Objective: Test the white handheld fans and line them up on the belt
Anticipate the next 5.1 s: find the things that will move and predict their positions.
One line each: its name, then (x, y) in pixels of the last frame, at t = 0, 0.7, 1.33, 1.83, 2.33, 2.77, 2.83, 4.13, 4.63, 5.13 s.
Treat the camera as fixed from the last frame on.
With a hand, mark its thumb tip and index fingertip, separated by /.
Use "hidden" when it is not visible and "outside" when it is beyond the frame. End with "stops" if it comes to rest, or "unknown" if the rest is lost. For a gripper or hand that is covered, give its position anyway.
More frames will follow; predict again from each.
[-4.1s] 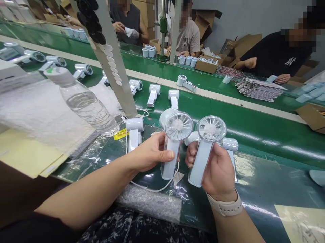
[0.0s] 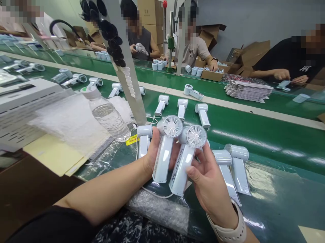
white handheld fan: (166, 145) (176, 148) outside outside stops
white handheld fan: (188, 155) (198, 147) outside outside hidden hidden hidden hidden hidden hidden
white handheld fan: (182, 108) (182, 108) (182, 108) (182, 108) (151, 116) hidden hidden (125, 128) (139, 131) (138, 132)
white handheld fan: (203, 114) (203, 114) (203, 114) (203, 114) (173, 121) hidden hidden (153, 122) (158, 126) (155, 126)
white charging cable: (155, 195) (155, 195) (155, 195) (155, 195) (155, 195) (155, 195) (155, 195) (156, 212) (147, 215) (149, 216)
left hand: (156, 125)/(194, 135) (170, 155)/(180, 128) (194, 159)/(192, 139) (191, 163)/(198, 148) (187, 161)/(192, 148) (168, 127)/(176, 130) (167, 126)/(177, 134) (142, 117)/(166, 122) (132, 121)/(161, 134) (136, 122)/(163, 135)
right hand: (187, 164)/(198, 133) (180, 165)/(200, 138) outside (243, 132)/(243, 128) unknown

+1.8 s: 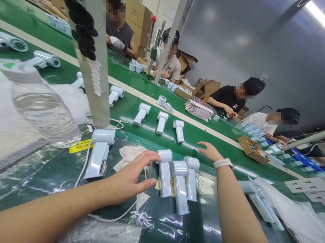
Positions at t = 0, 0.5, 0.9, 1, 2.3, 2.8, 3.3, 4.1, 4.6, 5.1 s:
white handheld fan: (161, 122) (131, 129) hidden hidden hidden (86, 150) (82, 154) (96, 147) hidden (134, 157)
white handheld fan: (179, 130) (153, 136) hidden hidden hidden (111, 146) (105, 148) (117, 139) (160, 173) (156, 169)
white charging cable: (104, 219) (104, 219) (104, 219) (104, 219) outside outside outside outside (105, 225) (105, 225)
left hand: (153, 179)/(163, 163) (150, 177)/(157, 163) (136, 139)/(145, 143) (136, 139)/(145, 147) (107, 126)/(135, 134) (92, 130)/(127, 147) (98, 131)/(129, 148) (100, 132)/(130, 143) (140, 140)/(148, 146) (145, 166)/(149, 150)

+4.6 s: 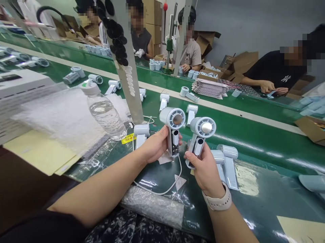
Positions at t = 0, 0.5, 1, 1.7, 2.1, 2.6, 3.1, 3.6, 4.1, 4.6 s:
white handheld fan: (174, 128) (172, 131) (172, 131) (171, 130) (174, 131) (173, 132) (174, 137) (177, 137) (176, 141) (173, 139)
white handheld fan: (200, 138) (195, 140) (197, 140) (195, 143) (194, 143) (197, 143) (197, 147) (199, 147) (199, 145) (195, 145)
left hand: (169, 126)/(177, 132) (178, 148)/(179, 135) (178, 146)/(181, 132) (177, 141)/(178, 132) (179, 142)/(180, 133) (178, 142)/(178, 133) (175, 132)/(174, 133) (181, 144)/(181, 136) (171, 128)/(181, 149) (169, 125)/(181, 144)
right hand: (185, 150)/(189, 142) (188, 151)/(188, 143) (189, 150)/(190, 142) (192, 149)/(188, 147) (189, 149)/(187, 144) (193, 147)/(189, 145) (207, 141)/(190, 143) (207, 142)/(197, 142) (203, 146)/(200, 137) (197, 150)/(198, 133)

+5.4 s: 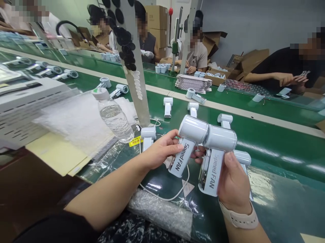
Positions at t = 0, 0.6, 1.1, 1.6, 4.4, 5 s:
white handheld fan: (187, 143) (180, 167) (169, 139) (180, 148) (163, 166) (163, 166)
white handheld fan: (216, 157) (214, 167) (270, 175) (207, 156) (166, 203) (172, 196)
left hand: (186, 148)/(188, 139) (185, 169)/(188, 164) (181, 142)/(183, 141) (165, 124)/(194, 146) (30, 163)/(46, 156) (46, 155)/(47, 158)
right hand: (225, 151)/(211, 145) (204, 175)/(216, 151) (235, 162)/(233, 159) (203, 161)/(203, 149) (159, 222)/(161, 207) (167, 214)/(165, 202)

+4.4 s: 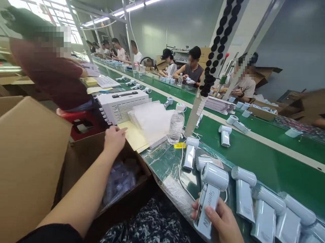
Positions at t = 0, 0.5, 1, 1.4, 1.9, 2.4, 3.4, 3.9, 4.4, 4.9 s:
white handheld fan: (210, 196) (216, 194) (217, 195) (249, 241) (186, 182) (211, 189) (227, 187) (246, 198) outside outside
left hand: (127, 131)/(130, 130) (131, 130)/(130, 132) (156, 129)/(154, 128) (130, 131)/(130, 133) (129, 130)/(129, 130) (130, 128)/(129, 132) (182, 153)/(178, 152) (188, 155)/(182, 154) (191, 158)/(184, 157) (188, 156)/(183, 156)
right hand: (207, 204)/(201, 199) (214, 201)/(206, 197) (212, 203)/(205, 194) (208, 213)/(206, 201) (189, 194)/(191, 182) (214, 193)/(203, 204) (230, 209)/(223, 183) (256, 203)/(236, 191) (270, 236)/(269, 208) unknown

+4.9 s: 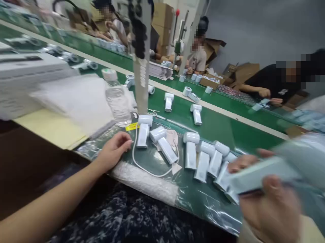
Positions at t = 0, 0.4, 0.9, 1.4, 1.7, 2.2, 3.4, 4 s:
white handheld fan: (164, 144) (164, 144) (164, 144) (164, 144) (160, 143) (160, 138) (167, 144) (146, 164)
white handheld fan: (234, 181) (226, 171) (246, 171) (253, 159) hidden hidden hidden hidden
bubble wrap bag: hidden hidden hidden hidden hidden (67, 98) (77, 102) (105, 153)
left hand: (135, 140)/(131, 141) (140, 141)/(134, 141) (139, 142)/(133, 143) (134, 141)/(133, 143) (129, 142)/(128, 144) (147, 149)/(146, 152) (76, 117)/(79, 122) (133, 158)/(138, 148)

